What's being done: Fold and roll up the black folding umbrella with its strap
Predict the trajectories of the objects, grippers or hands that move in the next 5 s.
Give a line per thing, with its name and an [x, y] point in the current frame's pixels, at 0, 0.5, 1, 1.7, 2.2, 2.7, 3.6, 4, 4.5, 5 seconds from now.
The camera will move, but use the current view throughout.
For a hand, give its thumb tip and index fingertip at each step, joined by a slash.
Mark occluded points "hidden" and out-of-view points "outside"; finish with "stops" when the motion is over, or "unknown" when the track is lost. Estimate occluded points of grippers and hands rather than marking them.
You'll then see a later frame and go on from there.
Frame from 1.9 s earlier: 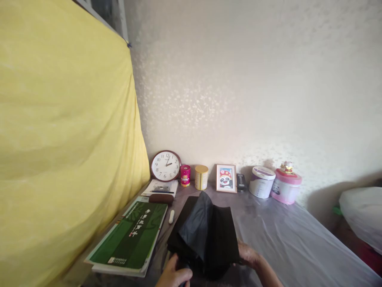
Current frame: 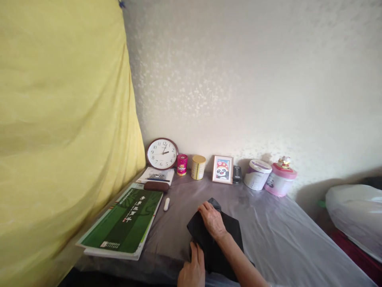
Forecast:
black folding umbrella: [214, 241] [212, 241] [212, 238] [213, 238] [216, 241] [214, 239] [209, 238] [209, 234] [211, 237] [213, 238]
left hand: [191, 266]/[199, 245] [195, 272]/[203, 246] [199, 256]/[208, 240] [193, 257]/[203, 239] [194, 275]/[203, 238] [194, 279]/[202, 237] [194, 274]/[194, 246] [200, 266]/[205, 239] [194, 262]/[204, 241] [198, 269]/[200, 236]
right hand: [201, 209]/[199, 212] [198, 213]/[198, 216] [211, 205]/[207, 204] [215, 202]/[211, 204] [239, 233]/[236, 235] [220, 218]/[218, 218] [198, 217]/[196, 222] [196, 225]/[192, 229] [203, 212]/[198, 212] [221, 204]/[218, 203]

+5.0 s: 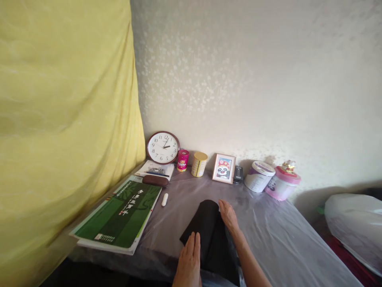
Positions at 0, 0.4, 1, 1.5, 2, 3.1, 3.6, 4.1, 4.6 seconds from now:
left hand: [193, 268]/[198, 234] [191, 270]/[197, 235] [188, 277]/[196, 236] [190, 274]/[194, 240] [195, 273]/[198, 244] [191, 276]/[197, 234] [190, 271]/[196, 234] [189, 270]/[194, 234] [188, 267]/[193, 234]
right hand: [221, 203]/[217, 202] [236, 231]/[233, 233] [218, 211]/[214, 211] [202, 208]/[204, 205] [195, 215]/[194, 219] [205, 201]/[200, 202] [239, 224]/[236, 224] [232, 229]/[230, 234] [229, 222]/[228, 232]

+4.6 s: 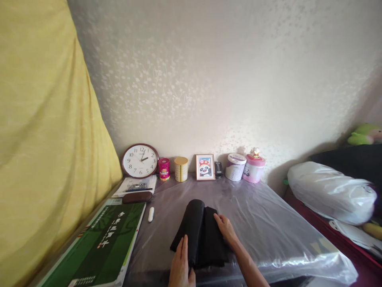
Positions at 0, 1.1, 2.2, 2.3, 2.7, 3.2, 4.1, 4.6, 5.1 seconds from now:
black folding umbrella: [199, 234] [195, 234] [192, 233] [193, 234] [195, 234] [195, 233] [195, 231] [191, 232] [189, 233]
left hand: [185, 272]/[186, 237] [187, 275]/[186, 242] [181, 267]/[187, 237] [180, 269]/[186, 237] [183, 271]/[185, 237] [181, 270]/[182, 235] [181, 271]/[181, 235] [183, 275]/[182, 238] [180, 270]/[177, 245]
right hand: [216, 215]/[217, 224] [192, 205]/[193, 204] [190, 221]/[184, 218] [190, 213]/[184, 212] [195, 199]/[191, 200] [217, 212]/[214, 218] [210, 203]/[209, 212] [192, 201]/[192, 201] [186, 208]/[184, 211]

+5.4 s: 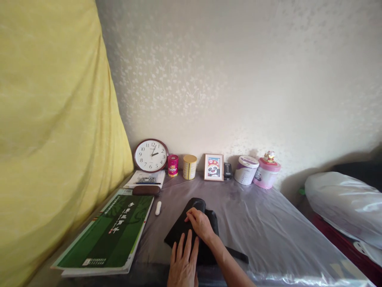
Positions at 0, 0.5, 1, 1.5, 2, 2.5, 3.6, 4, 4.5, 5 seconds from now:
left hand: [186, 273]/[196, 238] [182, 268]/[189, 236] [179, 270]/[188, 233] [180, 267]/[185, 230] [178, 258]/[177, 227] [179, 264]/[180, 229] [179, 268]/[179, 239] [188, 263]/[191, 233] [182, 265]/[186, 233] [177, 277]/[185, 233]
right hand: [190, 214]/[186, 217] [191, 214]/[186, 213] [213, 204]/[209, 202] [220, 214]/[217, 215] [214, 212]/[215, 220] [211, 210]/[211, 219] [187, 207]/[186, 208] [185, 213]/[181, 215] [188, 212]/[183, 213] [192, 204]/[188, 201]

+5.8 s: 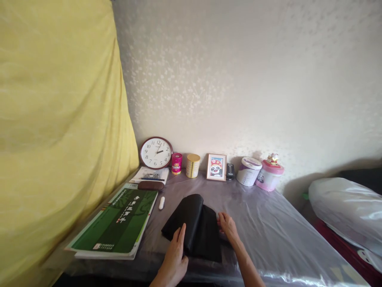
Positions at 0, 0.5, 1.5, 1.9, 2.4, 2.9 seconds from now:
left hand: [178, 259]/[184, 224] [179, 260]/[184, 225] [180, 263]/[182, 230] [179, 260]/[181, 236] [181, 258]/[192, 235] unknown

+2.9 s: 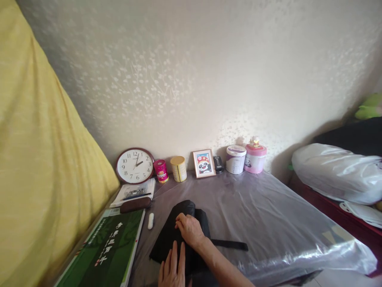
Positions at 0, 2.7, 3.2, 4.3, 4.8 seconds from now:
black folding umbrella: [181, 236] [201, 238] stops
right hand: [179, 220]/[175, 222] [216, 227]/[210, 224] [213, 220]/[212, 220] [202, 213]/[200, 218] [189, 216]/[189, 212]

